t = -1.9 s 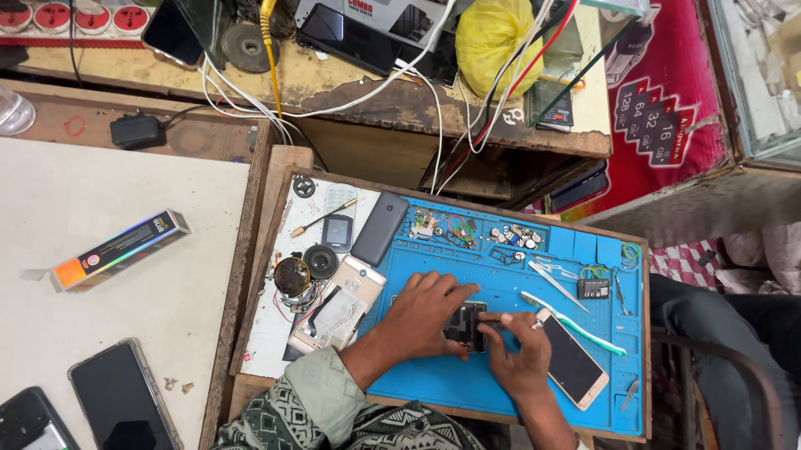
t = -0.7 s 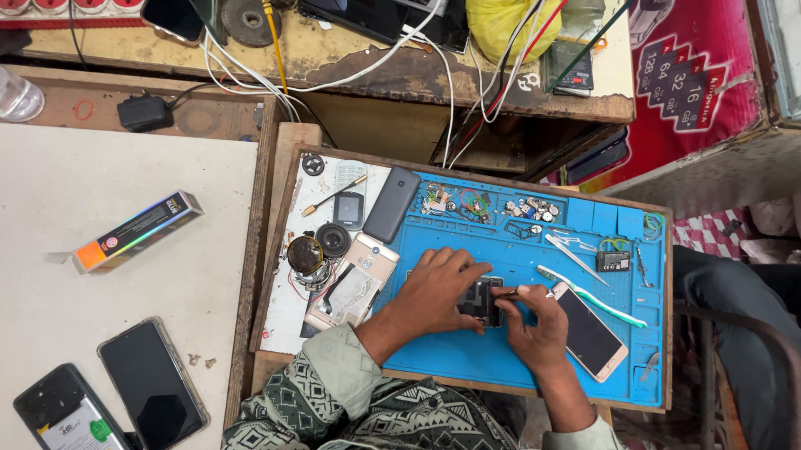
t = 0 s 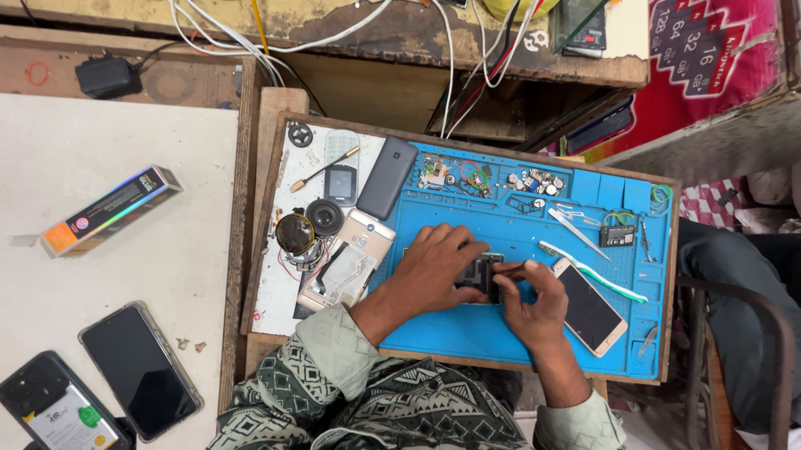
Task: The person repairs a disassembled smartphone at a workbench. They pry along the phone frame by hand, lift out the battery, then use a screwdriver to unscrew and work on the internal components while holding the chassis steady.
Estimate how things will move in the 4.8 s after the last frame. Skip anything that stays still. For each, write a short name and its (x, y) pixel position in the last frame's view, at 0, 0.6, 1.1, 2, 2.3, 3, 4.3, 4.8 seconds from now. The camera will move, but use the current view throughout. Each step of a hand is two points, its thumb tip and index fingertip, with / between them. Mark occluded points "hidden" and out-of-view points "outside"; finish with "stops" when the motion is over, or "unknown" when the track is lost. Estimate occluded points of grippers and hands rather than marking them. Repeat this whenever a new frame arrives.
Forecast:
copper precision screwdriver: (523, 269) (536, 214) (500, 195) (527, 202) (520, 206) (502, 212) (501, 218) (504, 222)
left hand: (480, 303)/(487, 248) (474, 316)/(484, 271) (478, 312)/(496, 277) (483, 250)/(471, 225) (478, 247)/(471, 231) (471, 236)/(466, 228) stops
right hand: (499, 274)/(529, 259) (518, 223)/(563, 207) (483, 202)/(516, 180) (512, 211)/(561, 183) (507, 214)/(551, 187) (490, 222)/(531, 194) (479, 229)/(522, 207) (481, 232)/(525, 211)

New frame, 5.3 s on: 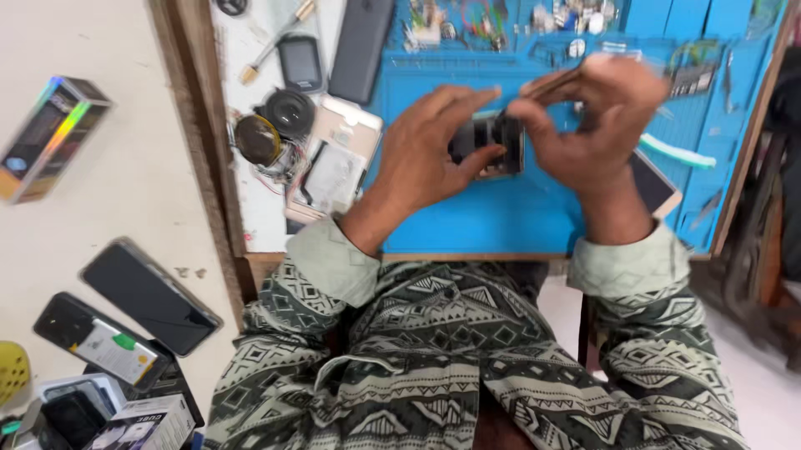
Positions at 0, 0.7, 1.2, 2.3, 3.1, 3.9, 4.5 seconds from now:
disassembled smartphone with green frame: (467, 146) (460, 150) (472, 144) (397, 107) (451, 133) (458, 183) (464, 166)
copper precision screwdriver: (551, 85) (600, 133) (618, 132) (589, 129) (574, 118) (641, 145) (641, 144)
left hand: (495, 157)/(490, 103) (494, 200)/(512, 119) (488, 185)/(499, 115) (349, 83)/(404, 39) (447, 158)/(471, 91) (479, 217)/(510, 167) (492, 202)/(518, 148)
right hand: (520, 119)/(594, 81) (578, 138)/(647, 123) (596, 139)/(670, 124) (586, 122)/(643, 95) (581, 112)/(623, 82) (644, 146)/(700, 122) (621, 147)/(688, 129)

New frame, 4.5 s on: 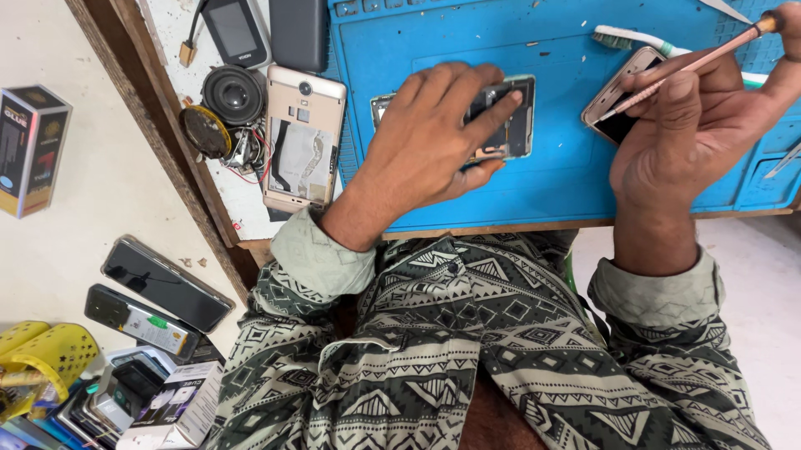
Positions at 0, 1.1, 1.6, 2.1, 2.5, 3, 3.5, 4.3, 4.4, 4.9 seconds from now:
copper precision screwdriver: (688, 70) (582, 126) (572, 132) (572, 131) (566, 125) (572, 137) (569, 131) stops
left hand: (488, 166)/(510, 98) (499, 162)/(509, 51) (498, 161)/(504, 54) (499, 162)/(499, 53) (501, 163)/(498, 54) (503, 160)/(498, 54) (499, 164)/(497, 56) (488, 171)/(499, 64) (488, 173)/(501, 66) (485, 172)/(497, 75)
right hand: (659, 78)/(765, 40) (553, 132)/(630, 117) (524, 150)/(587, 137) (520, 149)/(589, 134) (526, 148)/(597, 122) (522, 144)/(598, 131) (534, 133)/(591, 123) (511, 134)/(562, 136) (512, 138)/(558, 139) (521, 135)/(569, 131)

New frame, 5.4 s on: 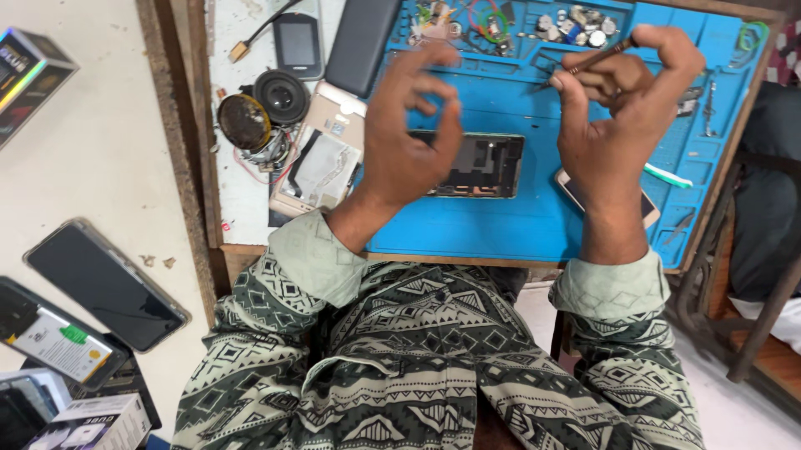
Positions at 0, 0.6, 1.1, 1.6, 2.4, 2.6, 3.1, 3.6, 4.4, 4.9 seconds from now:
copper precision screwdriver: (588, 63) (553, 50) (561, 69) (560, 74) (602, 104) (595, 135) (578, 131) (562, 130) stops
left hand: (458, 109)/(439, 52) (446, 77)/(439, 44) (500, 130)/(493, 98) (494, 124)/(489, 109) (504, 158)/(510, 104) (490, 158)/(504, 115) (416, 76)/(412, 52) (361, 70)/(401, 67) (370, 73)/(414, 88) (402, 78)/(424, 90)
right hand: (558, 70)/(632, 47) (520, 62)/(593, 33) (540, 75)/(610, 40) (530, 86)/(622, 42) (577, 111)/(671, 87) (586, 128)/(658, 126) (560, 128)/(620, 126) (543, 142)/(598, 129) (534, 142)/(601, 121) (533, 146)/(615, 117)

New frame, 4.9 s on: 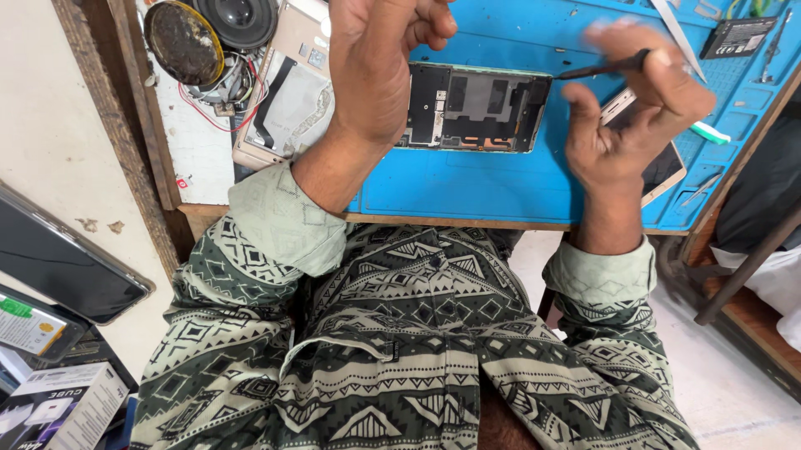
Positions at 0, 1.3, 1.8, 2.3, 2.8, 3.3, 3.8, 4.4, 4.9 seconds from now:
copper precision screwdriver: (605, 69) (608, 69) outside outside outside outside (620, 7) (583, 165) (573, 163)
left hand: outside/(432, 5) outside/(433, 7) outside outside (529, 45)/outside (524, 36)/(516, 11) (525, 66)/outside (502, 69)/(518, 17) (498, 72)/(518, 18)
right hand: (563, 88)/(683, 55) (571, 69)/(649, 67) outside outside outside (584, 3)/outside (579, 24)/outside (566, 163)/(638, 175) (550, 166)/(612, 178)

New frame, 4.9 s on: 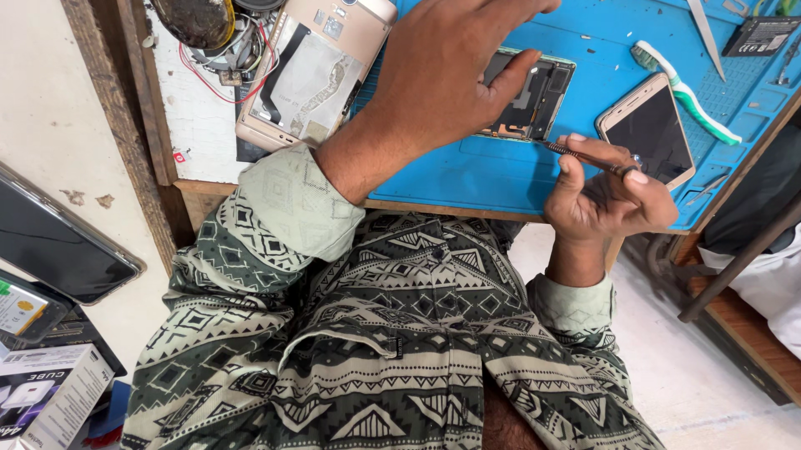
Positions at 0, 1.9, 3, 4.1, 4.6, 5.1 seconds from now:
disassembled smartphone with green frame: (491, 91) (491, 91) (492, 95) (492, 93) (503, 93) (527, 104)
copper precision screwdriver: (588, 157) (602, 157) (605, 156) (600, 155) (634, 142) outside
left hand: (522, 57)/outside (505, 117)/(547, 21) (492, 136)/(550, 48) (485, 141)/(559, 41) (504, 144)/(572, 47) outside
right hand: (564, 159)/(627, 175) (542, 161)/(621, 166) (541, 153)/(618, 160) (538, 147)/(612, 164) (602, 128)/(690, 146) outside

